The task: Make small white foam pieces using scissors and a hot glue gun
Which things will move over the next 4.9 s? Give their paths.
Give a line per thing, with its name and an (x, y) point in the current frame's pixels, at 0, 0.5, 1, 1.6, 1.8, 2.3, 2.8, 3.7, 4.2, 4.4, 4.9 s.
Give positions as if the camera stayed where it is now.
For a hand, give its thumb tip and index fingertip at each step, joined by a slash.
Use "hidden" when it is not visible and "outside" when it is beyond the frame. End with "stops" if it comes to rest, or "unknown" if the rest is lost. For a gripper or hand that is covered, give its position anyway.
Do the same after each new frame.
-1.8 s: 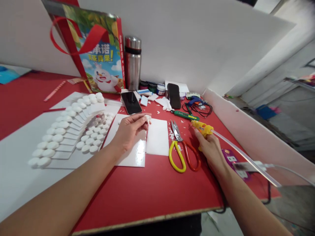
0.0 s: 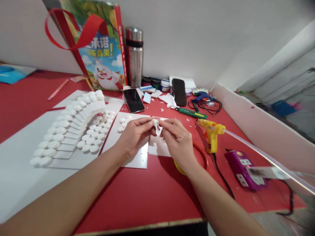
scissors with yellow and red handles: (190, 155) (190, 155) (190, 155) (190, 155) (190, 155) (190, 155) (190, 155) (190, 155) (186, 147) (188, 149) (198, 166)
small round white foam piece: (156, 124) (157, 125) (156, 127) (157, 128) (157, 128) (158, 126) (158, 131) (160, 126) (162, 128) stops
left hand: (159, 122)/(161, 122) (159, 124)/(161, 125) (160, 125)/(160, 128) (163, 128)/(160, 132) (161, 127)/(160, 131) (161, 125)/(159, 127) (163, 129)/(158, 134) (161, 127)/(162, 125) (165, 134)/(163, 125) (163, 132)/(163, 124) (161, 130)/(161, 126)
right hand: (165, 129)/(155, 122) (166, 129)/(154, 122) (166, 130)/(154, 122) (167, 132)/(155, 126) (168, 132)/(155, 126) (167, 130)/(156, 123) (169, 134)/(155, 130) (178, 128)/(173, 122) (185, 152)/(190, 147) (190, 152)/(192, 148) (181, 179)/(192, 150)

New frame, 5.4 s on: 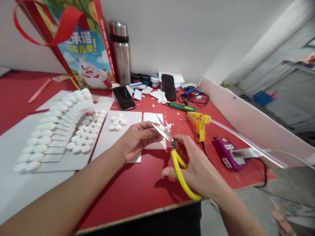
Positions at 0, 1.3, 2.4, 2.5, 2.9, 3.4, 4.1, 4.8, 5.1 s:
scissors with yellow and red handles: (176, 153) (177, 158) (177, 145) stops
small round white foam piece: (159, 129) (163, 133) (155, 122) (155, 123) (156, 125) (156, 125) (157, 122) (157, 121) (153, 122)
left hand: (161, 132)/(159, 127) (164, 134)/(160, 132) (156, 121)/(155, 122) (155, 120)/(155, 121) (156, 123)/(156, 126) (157, 124)/(156, 126) (156, 121)/(159, 115) (160, 124)/(160, 118) (156, 121)/(153, 119)
right hand: (161, 169)/(173, 141) (168, 160)/(174, 144) (159, 128)/(163, 115) (153, 128)/(155, 117) (156, 127)/(156, 126) (157, 127)/(154, 123) (157, 123)/(159, 121) (159, 121)/(161, 119) (154, 123)/(156, 122)

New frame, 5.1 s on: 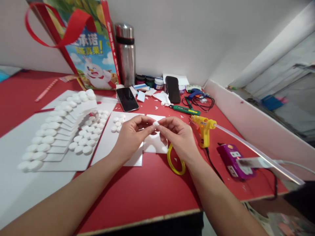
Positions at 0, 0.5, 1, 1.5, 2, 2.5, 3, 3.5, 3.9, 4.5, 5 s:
scissors with yellow and red handles: (180, 151) (180, 151) (180, 151) (179, 146) (183, 149) (192, 157) (179, 160) (181, 163) (203, 158) (192, 152) (180, 147)
small round white foam piece: (156, 125) (158, 129) (156, 126) (154, 123) (155, 126) (159, 129) (162, 132) (165, 135) (165, 135) (161, 131) (160, 129)
left hand: (159, 125)/(156, 122) (159, 130)/(161, 129) (160, 128)/(157, 119) (156, 124)/(154, 119) (158, 128)/(158, 123) (161, 131)/(160, 126) (164, 135)/(162, 130) (166, 137)/(163, 133) (167, 136)/(165, 132) (160, 132)/(163, 128) (163, 131)/(163, 123)
right hand: (157, 126)/(159, 125) (158, 129)/(162, 130) (155, 130)/(160, 126) (177, 149)/(186, 147) (186, 154)/(187, 148) (177, 164)/(185, 143) (163, 176)/(176, 145) (173, 168)/(179, 146) (189, 161)/(194, 149) (181, 151)/(190, 145) (173, 138)/(177, 136)

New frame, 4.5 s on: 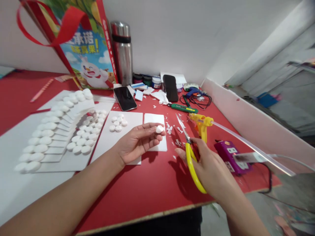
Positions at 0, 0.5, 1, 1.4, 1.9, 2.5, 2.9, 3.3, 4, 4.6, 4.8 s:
scissors with yellow and red handles: (190, 149) (180, 144) stops
small round white foam piece: (159, 129) (158, 127) (154, 125) (153, 126) (157, 125) (158, 126) (158, 127) (137, 107) (125, 124) (123, 125) hidden
left hand: (158, 130)/(161, 126) (161, 129)/(161, 121) (154, 124)/(155, 122) (153, 124)/(157, 124) (161, 128)/(161, 125) (159, 128)/(160, 126) (159, 129)/(159, 127) (141, 109)/(140, 103) (124, 128)/(127, 125) (125, 125)/(127, 125) (141, 121)/(142, 118)
right hand: (179, 149)/(188, 142) (171, 135)/(175, 134) (152, 126)/(155, 124) (152, 126)/(155, 125) (161, 122)/(162, 125) (160, 124)/(161, 128) (161, 123)/(162, 131) (163, 120)/(160, 126) (155, 131)/(154, 139) (153, 146)/(153, 146) (155, 141)/(155, 148)

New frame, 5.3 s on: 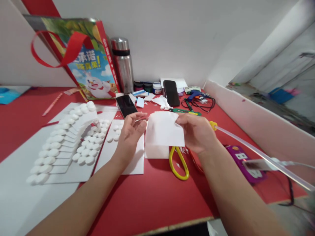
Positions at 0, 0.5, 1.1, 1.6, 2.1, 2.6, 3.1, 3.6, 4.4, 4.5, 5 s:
thin white rectangular sheet: (166, 130) (157, 131) (159, 140) (162, 145) (160, 141) (158, 140) (161, 141) (163, 145) (163, 148) (163, 148) (162, 151)
left hand: (145, 122)/(144, 117) (154, 131)/(154, 121) (152, 136)/(150, 115) (150, 129)/(148, 121) (144, 125)/(143, 112) (143, 121)/(146, 117) (151, 131)/(150, 121) (152, 131)/(153, 125) (151, 133)/(154, 129) (152, 133)/(154, 129) (151, 136)/(154, 134)
right hand: (175, 122)/(180, 124) (173, 116)/(174, 116) (158, 135)/(162, 135) (158, 135)/(156, 129) (161, 129)/(157, 122) (165, 131)/(160, 132) (160, 127)/(157, 122) (158, 131)/(158, 135) (157, 134)/(159, 138) (158, 134)/(159, 139) (155, 136)/(157, 140)

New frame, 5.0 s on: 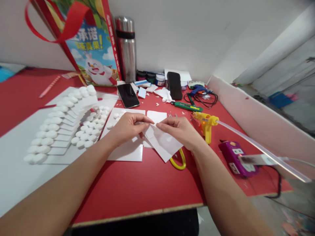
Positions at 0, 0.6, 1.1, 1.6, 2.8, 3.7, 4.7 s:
thin white rectangular sheet: (162, 140) (163, 138) (162, 139) (162, 131) (169, 146) (172, 142) (156, 132)
left hand: (152, 126)/(155, 124) (156, 124)/(153, 126) (155, 120)/(152, 125) (150, 119)/(154, 115) (157, 132)/(153, 129) (153, 128)/(154, 133) (156, 130)/(152, 138)
right hand: (157, 125)/(158, 130) (155, 130)/(159, 126) (160, 125)/(157, 131) (160, 125)/(156, 117) (150, 132)/(149, 139) (155, 129)/(158, 136) (157, 131)/(157, 138)

